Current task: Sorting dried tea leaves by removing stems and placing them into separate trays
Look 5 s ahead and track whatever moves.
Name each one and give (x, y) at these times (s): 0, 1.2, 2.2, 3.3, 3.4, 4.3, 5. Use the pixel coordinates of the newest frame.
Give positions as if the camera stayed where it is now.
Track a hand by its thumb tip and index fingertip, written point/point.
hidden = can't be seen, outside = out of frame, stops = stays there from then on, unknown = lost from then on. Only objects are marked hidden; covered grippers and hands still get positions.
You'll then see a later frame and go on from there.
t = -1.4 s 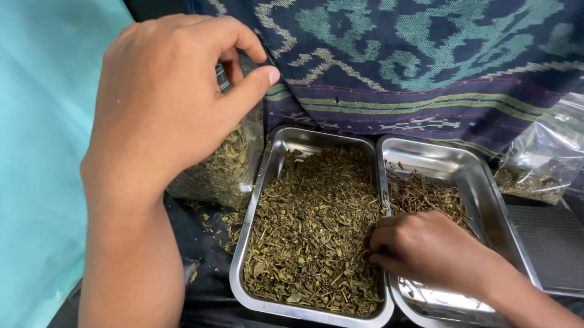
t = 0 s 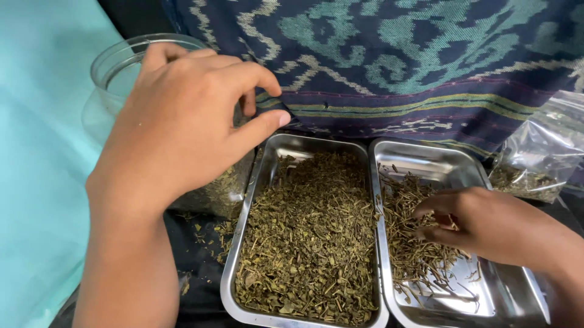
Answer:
left hand: (284, 117)/(273, 101) (316, 160)/(307, 144) (310, 159)/(296, 142) (300, 152)/(285, 136) (300, 153)/(286, 135) (313, 161)/(303, 140) (306, 154)/(297, 138)
right hand: (421, 233)/(417, 217) (327, 161)/(331, 158) (310, 181)/(313, 188) (301, 176)/(301, 165) (306, 179)/(304, 162) (304, 165)/(306, 167) (326, 146)/(327, 165)

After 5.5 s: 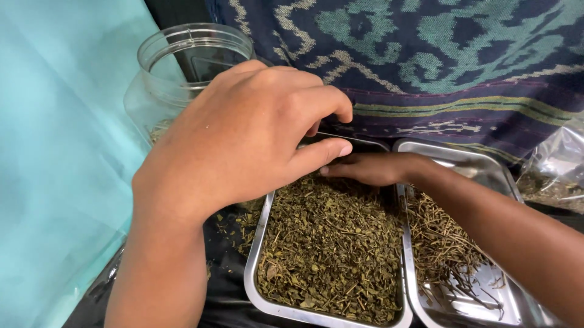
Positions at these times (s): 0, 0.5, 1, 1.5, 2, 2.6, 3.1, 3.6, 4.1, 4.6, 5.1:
left hand: (344, 144)/(330, 131) (346, 147)/(338, 127) (342, 150)/(333, 128) (343, 143)/(335, 125) (341, 144)/(334, 128) (344, 142)/(336, 122) (347, 147)/(339, 128) (348, 147)/(334, 131) (347, 148)/(334, 129) (350, 153)/(339, 137) (350, 155)/(341, 135)
right hand: (322, 172)/(317, 165) (327, 164)/(321, 152) (348, 150)/(342, 163) (333, 180)/(348, 188) (332, 168)/(339, 184) (366, 202)/(328, 211) (393, 246)/(381, 223) (345, 241)/(337, 221) (355, 225)/(354, 219) (451, 240)/(437, 229) (395, 254)/(394, 249)

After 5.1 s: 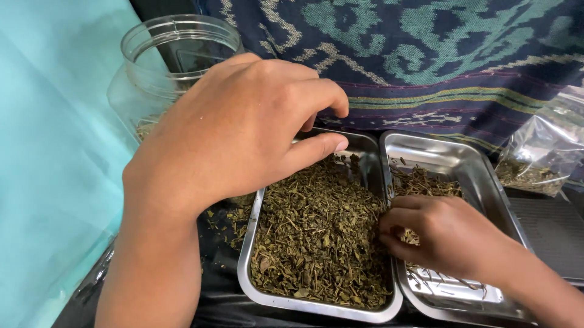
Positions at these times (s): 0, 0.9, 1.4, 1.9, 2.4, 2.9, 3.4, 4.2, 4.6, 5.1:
pinch of dried tea leaves: hidden hidden hidden (354, 150) (357, 160) (362, 162) (355, 158) (364, 157) (379, 160) (356, 133)
thin dried tea stem: hidden hidden hidden (366, 153) (369, 166) (368, 167) hidden hidden hidden hidden
left hand: (338, 143)/(328, 124) (321, 180)/(325, 201) (337, 201)/(319, 224) (350, 159)/(346, 155) (351, 170)/(345, 167) (357, 173)/(335, 166) (346, 168)/(326, 165) (368, 170)/(363, 169) (384, 168)/(382, 171) (370, 140)/(366, 140)
right hand: (383, 240)/(382, 237) (390, 225)/(383, 216) (389, 227)/(381, 213) (362, 190)/(350, 171) (380, 177)/(371, 180) (369, 172)/(369, 175) (388, 170)/(384, 176) (409, 178)/(408, 187) (383, 200)/(373, 195) (396, 195)/(393, 205)

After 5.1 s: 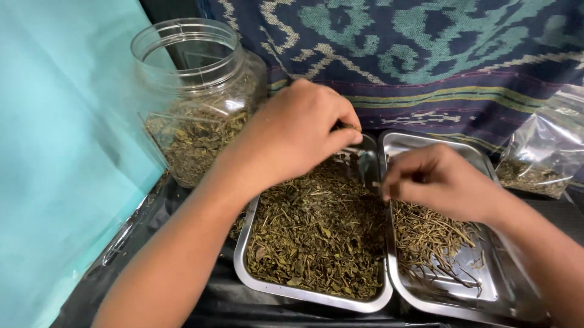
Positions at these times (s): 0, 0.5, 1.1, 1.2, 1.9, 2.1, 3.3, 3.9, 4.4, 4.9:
pinch of dried tea leaves: hidden hidden hidden hidden hidden hidden hidden hidden (323, 175) (346, 168)
thin dried tea stem: hidden hidden hidden hidden hidden hidden (350, 192) (392, 204) (422, 212) hidden
left hand: (358, 134)/(356, 134) (204, 25)/(185, 36) unknown
right hand: (388, 189)/(385, 199) (387, 184)/(376, 179) (311, 172)/(296, 164) (312, 168)/(300, 167) (327, 163)/(330, 163) (387, 179)/(367, 173) (363, 200)/(360, 195) (437, 199)/(429, 190) (435, 225)/(426, 215) (424, 219)/(413, 213)

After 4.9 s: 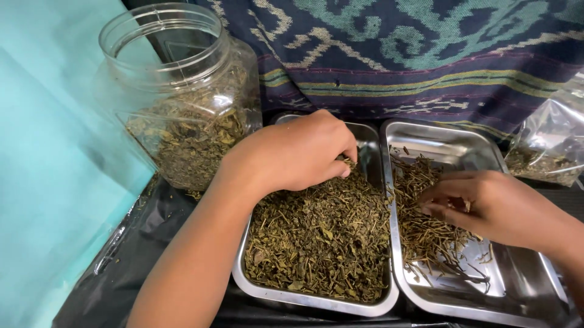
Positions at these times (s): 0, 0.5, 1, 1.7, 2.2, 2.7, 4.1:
pinch of dried tea leaves: (348, 163) (351, 153) (348, 161) hidden hidden (336, 158) hidden
left hand: (346, 169)/(350, 167) (350, 160)/(353, 155) (344, 167)/(350, 162) (333, 162)/(314, 186) (333, 155)/(316, 170) (334, 167)/(336, 160) (324, 142)/(312, 157)
right hand: (431, 213)/(419, 207) (397, 215)/(388, 207) (399, 218)/(390, 209) (337, 187)/(335, 178) (339, 183)/(342, 173) (390, 196)/(379, 194) (354, 207)/(358, 219)

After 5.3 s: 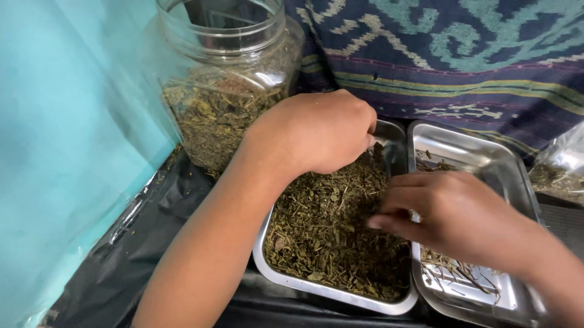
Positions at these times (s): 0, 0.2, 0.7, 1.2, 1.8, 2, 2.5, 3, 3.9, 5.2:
left hand: (369, 138)/(349, 153) (368, 138)/(351, 156) (370, 131)/(357, 147) (372, 122)/(358, 140) (374, 149)/(361, 150) (376, 154)/(371, 140) (367, 159)/(362, 154) (370, 154)/(361, 161) (370, 127)/(345, 153) (389, 141)/(385, 133)
right hand: (372, 229)/(392, 226) (446, 238)/(466, 247) (381, 243)/(352, 181) (366, 158)/(353, 155) (399, 201)/(388, 181) (376, 224)/(369, 195) (365, 207)/(367, 198) (442, 206)/(424, 191) (341, 147)/(340, 150) (364, 215)/(353, 189)

